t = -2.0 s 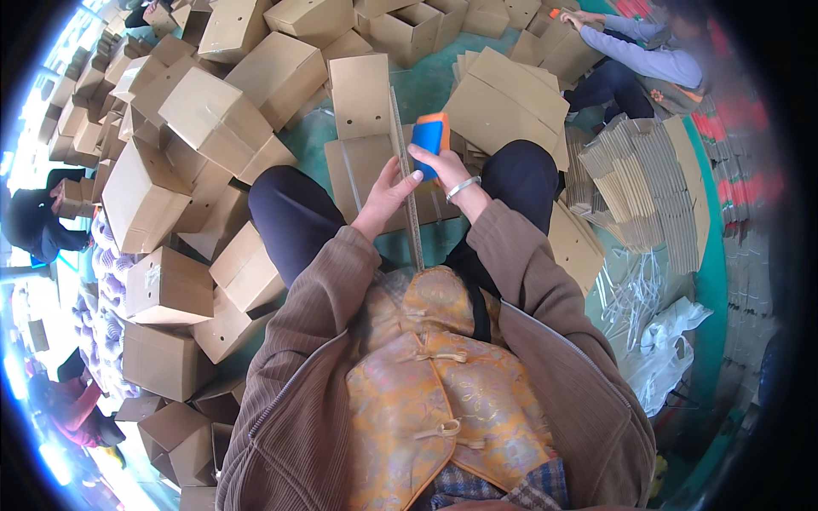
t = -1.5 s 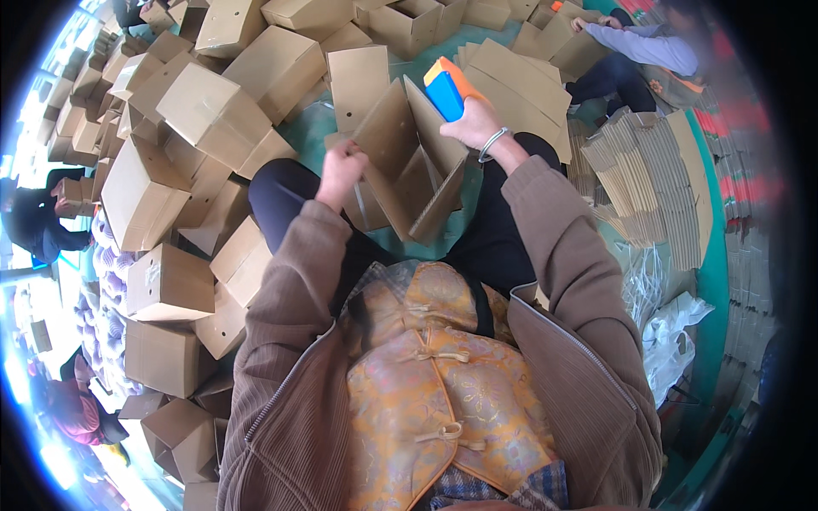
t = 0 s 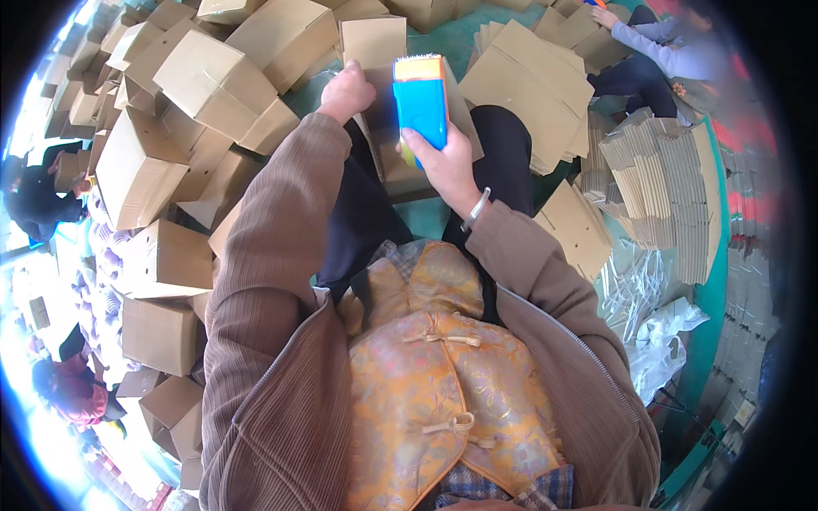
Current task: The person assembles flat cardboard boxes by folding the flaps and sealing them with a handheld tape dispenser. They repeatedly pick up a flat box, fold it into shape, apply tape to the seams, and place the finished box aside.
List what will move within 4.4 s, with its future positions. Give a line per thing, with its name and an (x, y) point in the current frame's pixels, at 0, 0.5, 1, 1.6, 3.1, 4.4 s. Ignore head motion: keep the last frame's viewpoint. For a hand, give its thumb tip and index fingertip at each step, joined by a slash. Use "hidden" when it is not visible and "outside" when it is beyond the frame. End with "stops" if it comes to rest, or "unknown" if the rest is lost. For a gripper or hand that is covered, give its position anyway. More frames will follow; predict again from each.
blue and orange tape dispenser: (421, 107) (436, 124) (526, 93) (449, 99) (437, 112) (426, 135)
left hand: (362, 85)/(354, 75) (401, 91)/(410, 68) (410, 145)/(411, 126) (393, 74)/(388, 63) (409, 102)/(409, 86) (421, 92)/(417, 104)
right hand: (408, 139)/(410, 134) (423, 147)/(423, 141) (535, 86)/(520, 83) (454, 88)/(445, 95) (437, 121)/(429, 127) (421, 155)/(420, 159)

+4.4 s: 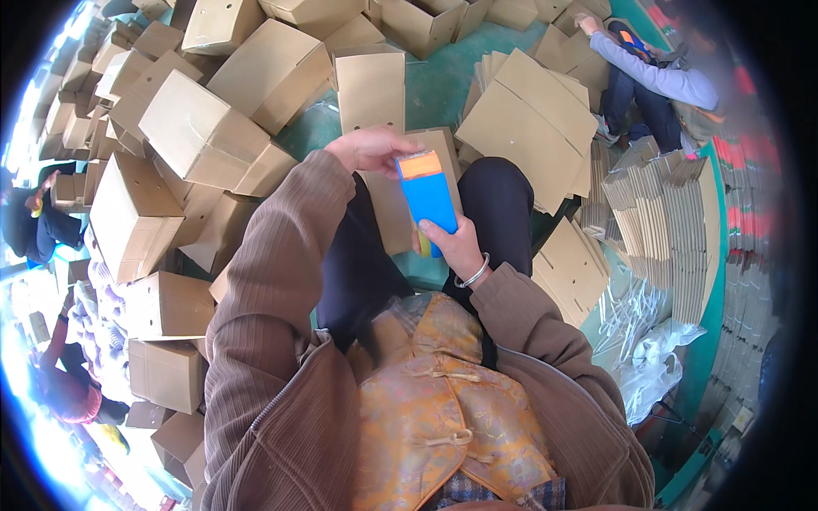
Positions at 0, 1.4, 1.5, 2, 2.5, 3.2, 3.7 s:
blue and orange tape dispenser: (427, 199) (430, 215) (430, 216) (430, 211) (451, 291) (418, 265) (456, 257)
left hand: (421, 146)/(417, 158) (407, 148)/(404, 155) (402, 152)/(397, 153) (433, 142)/(405, 149) (434, 136)/(409, 141) (435, 134)/(416, 125) (438, 200)/(428, 160)
right hand: (422, 223)/(420, 224) (426, 231)/(425, 239) (426, 231)/(425, 239) (427, 222)/(425, 234) (449, 308)/(448, 316) (409, 240)/(408, 242) (441, 246)/(444, 241)

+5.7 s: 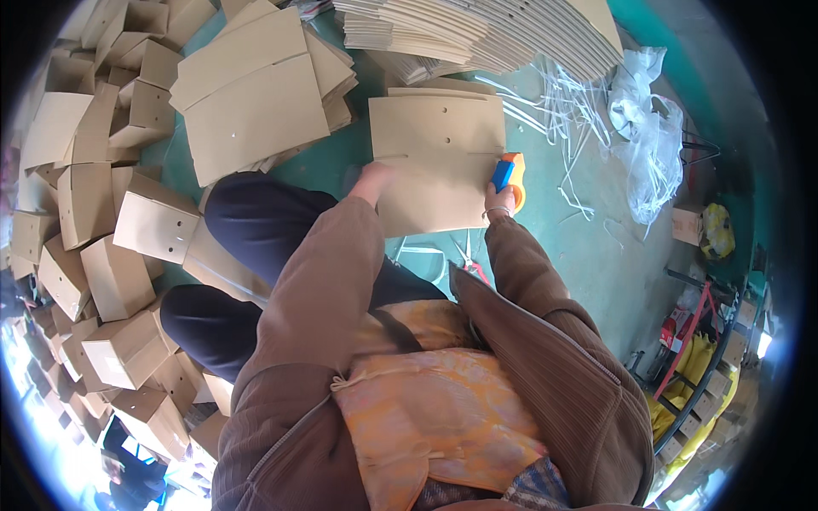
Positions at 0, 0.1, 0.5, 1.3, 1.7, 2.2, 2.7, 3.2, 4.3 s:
blue and orange tape dispenser: (509, 179) (510, 179) (511, 194) (200, 203) (194, 231) (188, 205) (183, 198) (180, 205) (197, 264)
brown cardboard box: (437, 162) (438, 164) (443, 151) (215, 289) (213, 291) (193, 294) (190, 286) (187, 279) (194, 280)
left hand: (397, 178)/(391, 176) (396, 174)/(392, 176) (409, 171)/(406, 163) (263, 278)/(212, 248) (234, 270)/(211, 254) (172, 301)/(156, 287) (158, 285)/(146, 272) (155, 266)/(146, 254) (206, 256)/(190, 237)
right hand: (489, 182)/(502, 189) (491, 183)/(503, 191) (505, 194)/(500, 194) (214, 248)/(234, 226) (188, 253)/(208, 243) (204, 232)/(210, 216) (201, 228)/(173, 196) (192, 228)/(171, 195) (203, 273)/(206, 270)

